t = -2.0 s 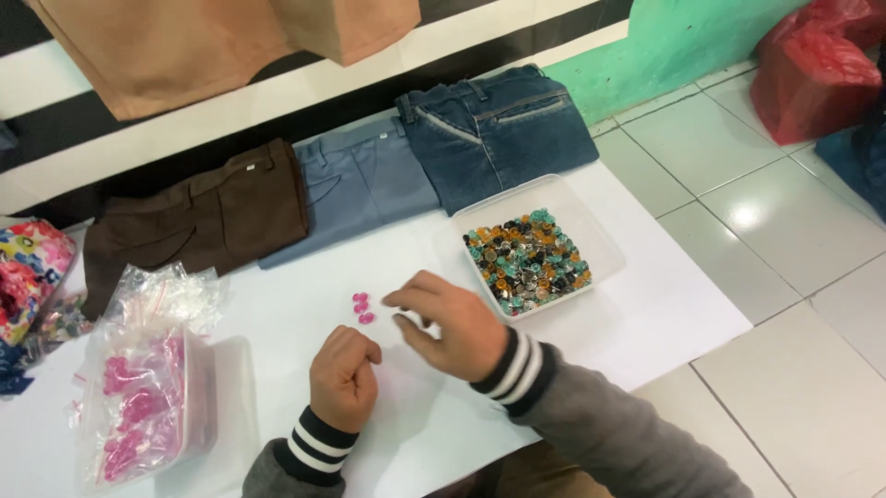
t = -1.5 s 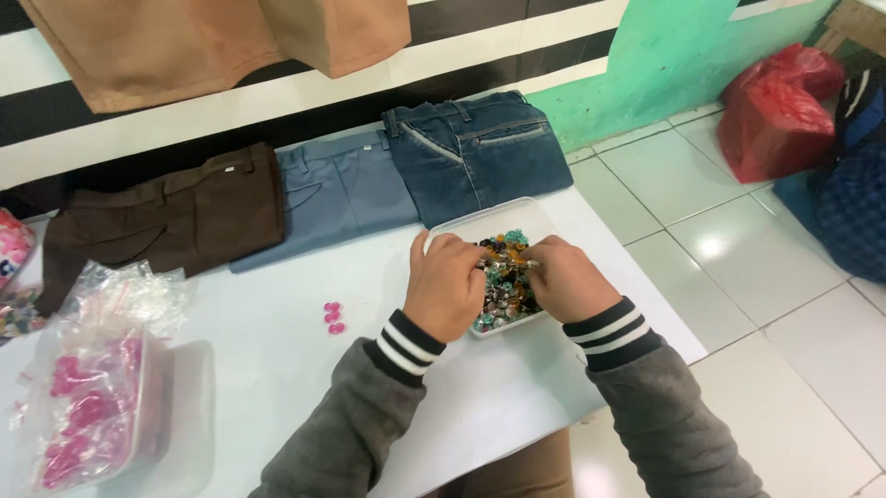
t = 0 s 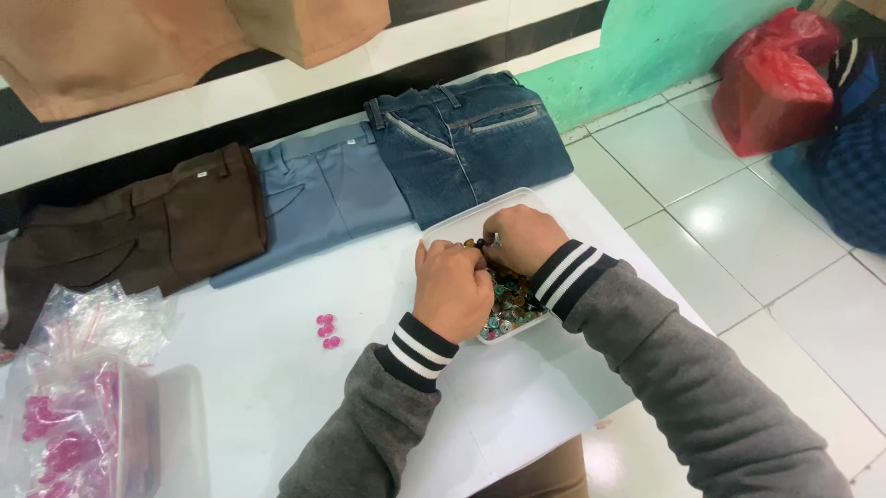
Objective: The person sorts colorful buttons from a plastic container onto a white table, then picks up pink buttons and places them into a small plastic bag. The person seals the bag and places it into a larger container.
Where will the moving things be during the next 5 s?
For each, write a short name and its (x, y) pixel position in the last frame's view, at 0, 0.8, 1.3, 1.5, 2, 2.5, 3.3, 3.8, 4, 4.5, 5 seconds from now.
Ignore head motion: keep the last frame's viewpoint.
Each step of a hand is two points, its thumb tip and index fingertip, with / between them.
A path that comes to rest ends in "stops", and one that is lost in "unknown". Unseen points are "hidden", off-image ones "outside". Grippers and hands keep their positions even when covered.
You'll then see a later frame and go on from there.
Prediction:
pink button: hidden (461, 225) (463, 234) (463, 234) (456, 234) (454, 235) (454, 234) (454, 234) (450, 233) (440, 237) (408, 255)
left hand: (480, 274)/(483, 277) (464, 230)/(468, 226) (460, 228)/(470, 241) (460, 229)/(469, 240) (454, 231)/(466, 235) (453, 233)/(465, 237) (450, 232)/(462, 233) (451, 233)/(458, 234) (447, 233)/(453, 233) (440, 238)/(446, 237) (409, 262)/(412, 254)
right hand: (491, 250)/(491, 247) (485, 229)/(478, 261) (487, 226)/(468, 259) (484, 236)/(469, 259) (475, 252)/(466, 277) (485, 223)/(472, 239) (472, 262)/(475, 262) (461, 274)/(469, 261) (464, 263)/(466, 252) (461, 245)/(469, 249) (457, 248)/(456, 244)

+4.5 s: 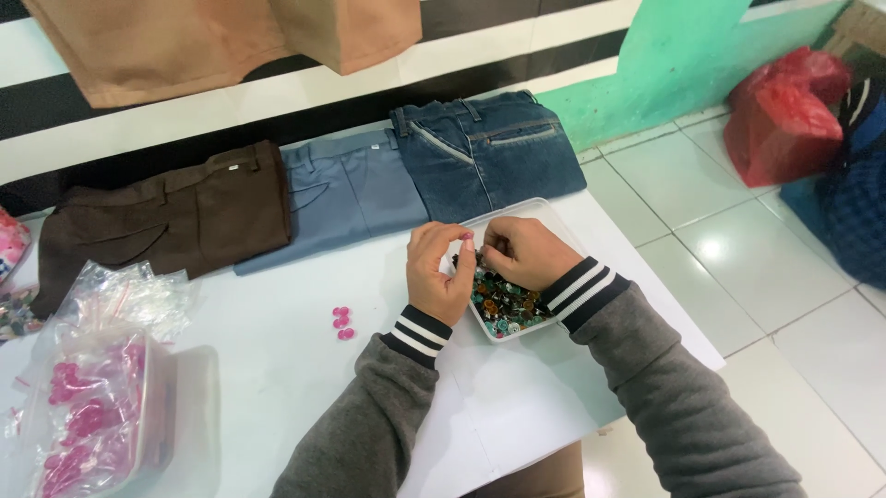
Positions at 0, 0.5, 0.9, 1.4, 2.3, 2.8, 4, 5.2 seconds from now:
pink button: (468, 237) (439, 250) (416, 275) (334, 298) (458, 263) (462, 267) (449, 270) (344, 339)
left hand: (468, 238)/(473, 237) (437, 258)/(440, 251) (411, 286)/(413, 278) (327, 310)/(330, 305) (454, 267)/(457, 263) (459, 269)/(461, 265) (442, 280)/(445, 275) (332, 355)/(332, 347)
right hand: (484, 247)/(490, 252) (481, 250)/(479, 246) (432, 264)/(426, 253) (366, 298)/(356, 288) (507, 258)/(494, 259) (488, 262)/(485, 255) (479, 259)/(479, 249) (355, 346)/(352, 340)

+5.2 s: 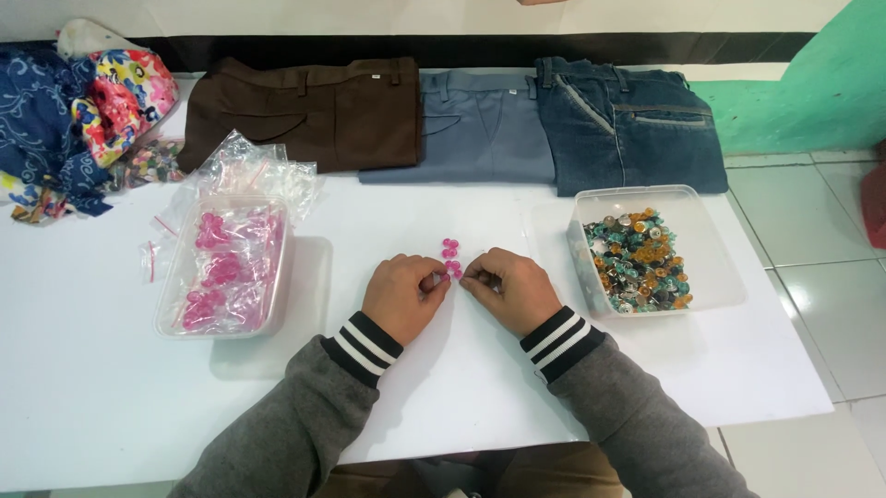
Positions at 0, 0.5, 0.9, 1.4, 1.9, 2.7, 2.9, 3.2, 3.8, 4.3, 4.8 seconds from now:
small clear zip bag: hidden hidden hidden hidden hidden (485, 168) (479, 185) (454, 206) (461, 201) (456, 196) (450, 219)
left hand: (444, 284)/(444, 276) (445, 282)/(443, 273) (448, 281)/(444, 267) (446, 268)/(437, 252) (378, 216)/(342, 196) (478, 239)/(478, 192) (484, 253)/(491, 216) (479, 260)/(483, 240) (438, 219)/(444, 203) (442, 220)/(444, 218) (449, 228)/(449, 230)
right hand: (471, 281)/(467, 276) (468, 278)/(463, 272) (467, 275)/(461, 260) (467, 264)/(462, 245) (449, 216)/(468, 218) (511, 177)/(466, 192) (494, 187)/(466, 193) (469, 210)/(459, 194) (472, 210)/(466, 181) (465, 209)/(467, 188) (451, 216)/(444, 222)

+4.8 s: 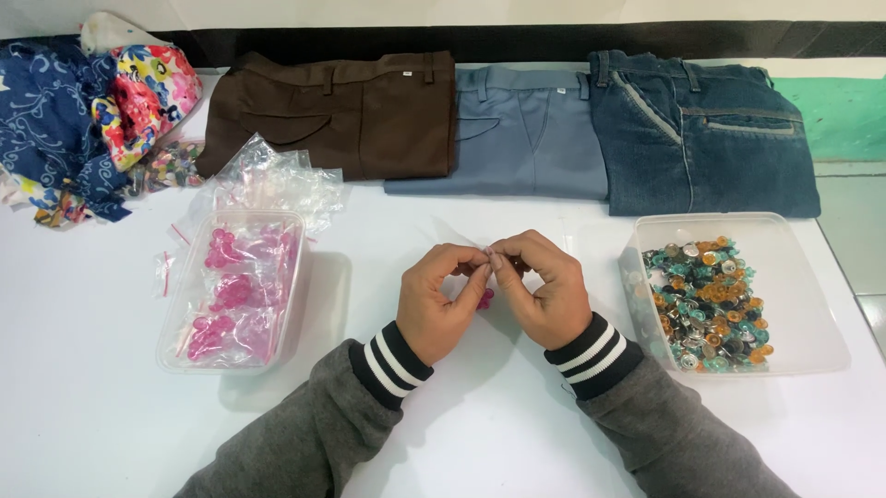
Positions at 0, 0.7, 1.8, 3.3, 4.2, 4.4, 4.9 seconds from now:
small clear zip bag: (490, 256) (485, 256) (489, 269) (459, 252) (454, 251) (456, 255) (463, 258)
pair of pink buttons: hidden hidden hidden (485, 266) (435, 274) (436, 278) (439, 281)
pair of pink buttons: (485, 281) (485, 281) (485, 281) (485, 281) (485, 281) (483, 281) (512, 244)
left hand: (489, 267)/(489, 269) (489, 268)/(491, 272) (513, 298)/(499, 233) (482, 259)/(461, 220) (478, 255)/(461, 218) (483, 259)/(464, 223) (487, 267)/(470, 229)
right hand: (491, 253)/(482, 259) (483, 259)/(479, 256) (499, 250)/(496, 275) (504, 270)/(491, 265) (503, 277)/(482, 265) (501, 288)/(483, 292) (517, 249)/(506, 240)

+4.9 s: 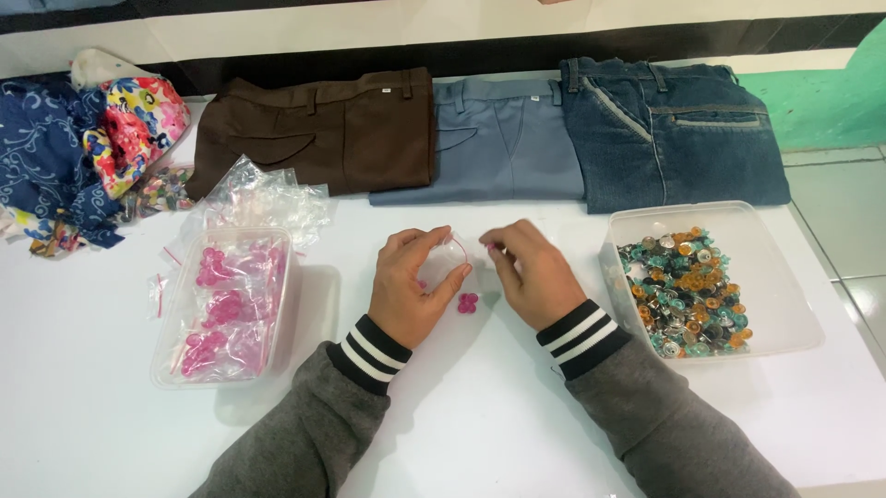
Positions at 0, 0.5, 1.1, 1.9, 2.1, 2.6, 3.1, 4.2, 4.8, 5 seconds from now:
small clear zip bag: (442, 261) (442, 259) (439, 261) (436, 257) (430, 255) (445, 268) (452, 272) (451, 307) (451, 334) (456, 335)
pair of pink buttons: (491, 246) (423, 280) (418, 276) (418, 273) (414, 272) hidden hidden hidden hidden hidden
pair of pink buttons: (469, 299) (469, 299) (469, 294) (419, 273) (414, 272) hidden hidden hidden hidden hidden
left hand: (464, 269)/(446, 233) (465, 264)/(447, 229) (464, 264)/(446, 231) (458, 260)/(438, 227) (452, 258)/(433, 226) (467, 275)/(454, 240) (472, 283)/(459, 246) (455, 339)/(436, 297) (458, 382)/(437, 341) (460, 390)/(438, 353)
right hand: (494, 250)/(482, 242) (493, 243)/(479, 231) (481, 298)/(468, 296) (478, 271)/(472, 261) (461, 317)/(453, 305) (491, 240)/(488, 235) (490, 249)/(484, 247) (447, 344)/(468, 296) (445, 370)/(458, 319) (447, 363)/(453, 322)

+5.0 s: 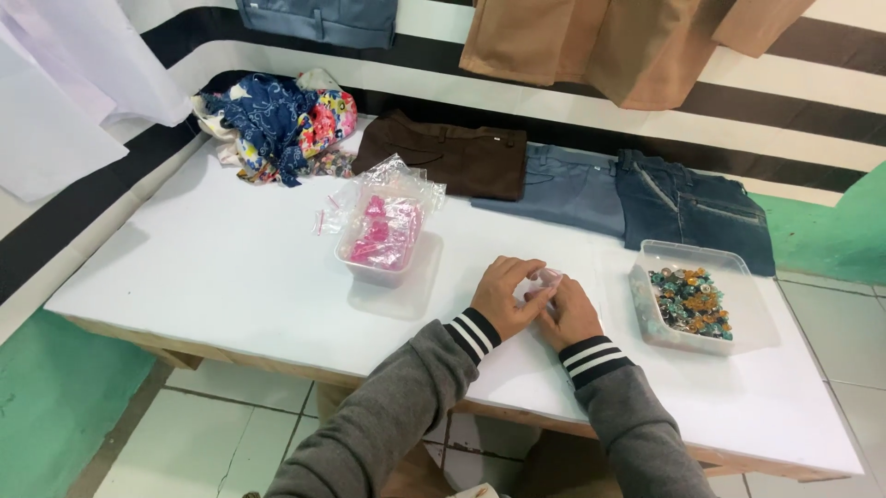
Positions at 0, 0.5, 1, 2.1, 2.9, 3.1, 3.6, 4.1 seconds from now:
small clear zip bag: (540, 284) (529, 281) (519, 277) (377, 260) (383, 249) stops
left hand: (554, 293)/(544, 269) (534, 290)/(529, 258) (506, 268)/(513, 247) (364, 249)/(359, 256) (346, 247)/(333, 231) (347, 245)/(333, 232) (366, 250)/(352, 240) (375, 251)/(364, 237)
right hand: (528, 303)/(534, 282) (541, 295)/(539, 269) (518, 301)/(524, 258) (387, 281)/(390, 260) (431, 288)/(453, 259) (431, 298)/(453, 270) (491, 366)/(504, 325) (516, 373)/(529, 329)

